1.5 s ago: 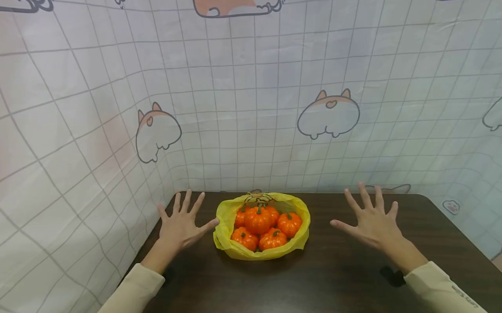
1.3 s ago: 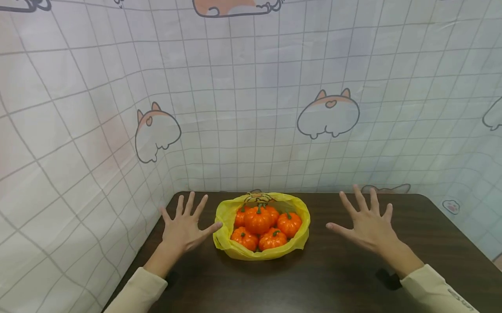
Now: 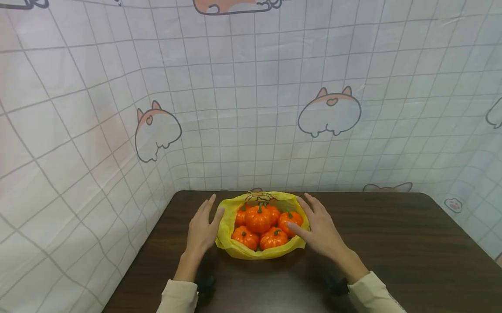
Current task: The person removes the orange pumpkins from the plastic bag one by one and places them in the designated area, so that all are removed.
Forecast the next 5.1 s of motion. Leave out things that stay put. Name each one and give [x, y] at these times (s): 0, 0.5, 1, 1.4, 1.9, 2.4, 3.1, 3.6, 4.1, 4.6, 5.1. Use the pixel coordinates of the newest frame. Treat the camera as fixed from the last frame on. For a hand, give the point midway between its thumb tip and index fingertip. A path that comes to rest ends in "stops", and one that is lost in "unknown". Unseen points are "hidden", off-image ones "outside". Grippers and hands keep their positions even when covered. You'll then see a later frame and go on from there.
small orange pumpkin: [259, 220] [259, 220] [259, 220] [259, 220] [259, 219] [259, 218] [263, 213] [272, 207] [282, 200] [293, 196] [303, 195]
left hand: [220, 199] [222, 202] [223, 206] [224, 209] [225, 211] stops
right hand: [290, 208] [277, 202] [265, 201] [261, 206] [260, 211] [261, 210] [264, 206] [272, 202] [283, 197] [293, 193] [303, 192]

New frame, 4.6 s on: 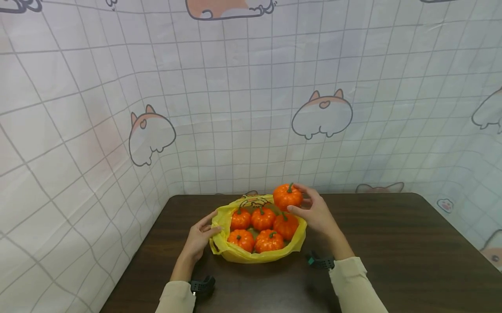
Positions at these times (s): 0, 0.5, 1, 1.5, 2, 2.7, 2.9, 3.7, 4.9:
small orange pumpkin: [288, 197] [297, 197] [307, 196] [316, 203] [317, 212] stops
right hand: [288, 194] [297, 193] [308, 192] [315, 198] [316, 208] [316, 208] [316, 207] [317, 207] [315, 189]

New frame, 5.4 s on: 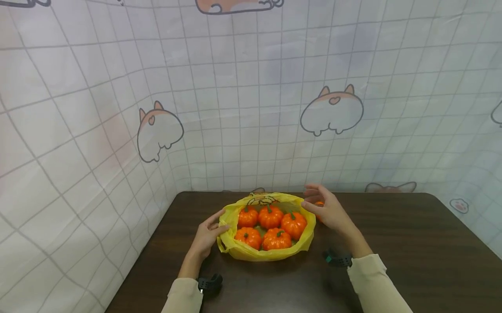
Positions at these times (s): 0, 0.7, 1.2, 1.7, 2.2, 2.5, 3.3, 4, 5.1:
small orange pumpkin: [293, 225] [293, 225] [293, 225] [293, 224] [293, 223] [293, 223] [295, 217] [302, 205] [315, 200]
right hand: [301, 193] [289, 205] [289, 213] [291, 216] [292, 219] [292, 219] [293, 211] [301, 201] [314, 195]

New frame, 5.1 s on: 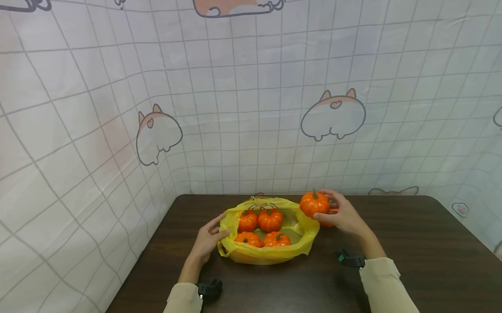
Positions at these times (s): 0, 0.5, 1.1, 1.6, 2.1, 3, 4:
small orange pumpkin: [315, 205] [322, 204] [334, 201] [342, 201] [350, 202] [355, 214] [354, 215]
right hand: [313, 200] [321, 199] [333, 197] [340, 196] [347, 197] [352, 209] [351, 209]

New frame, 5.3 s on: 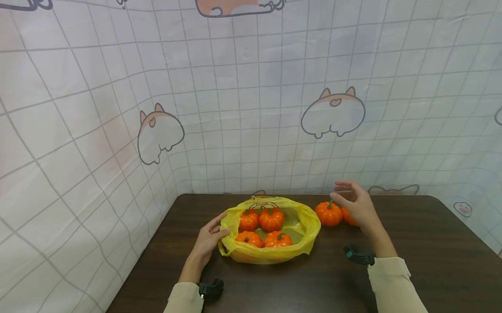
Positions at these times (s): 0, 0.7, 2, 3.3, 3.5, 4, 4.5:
small orange pumpkin: [278, 242] [278, 242] [277, 244] [281, 237] [281, 235] [286, 226] [298, 216]
right hand: [329, 187] [287, 212] [277, 236] [280, 228] [280, 226] [285, 218] [297, 209]

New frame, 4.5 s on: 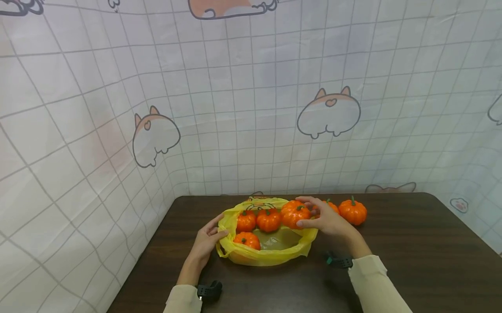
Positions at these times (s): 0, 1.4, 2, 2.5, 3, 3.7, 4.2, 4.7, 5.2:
small orange pumpkin: [296, 215] [337, 201] [359, 199] [377, 200] [384, 206] [386, 216] [383, 216] [381, 215] hidden
right hand: [294, 208] [335, 195] [357, 192] [375, 193] [383, 200] [384, 208] stops

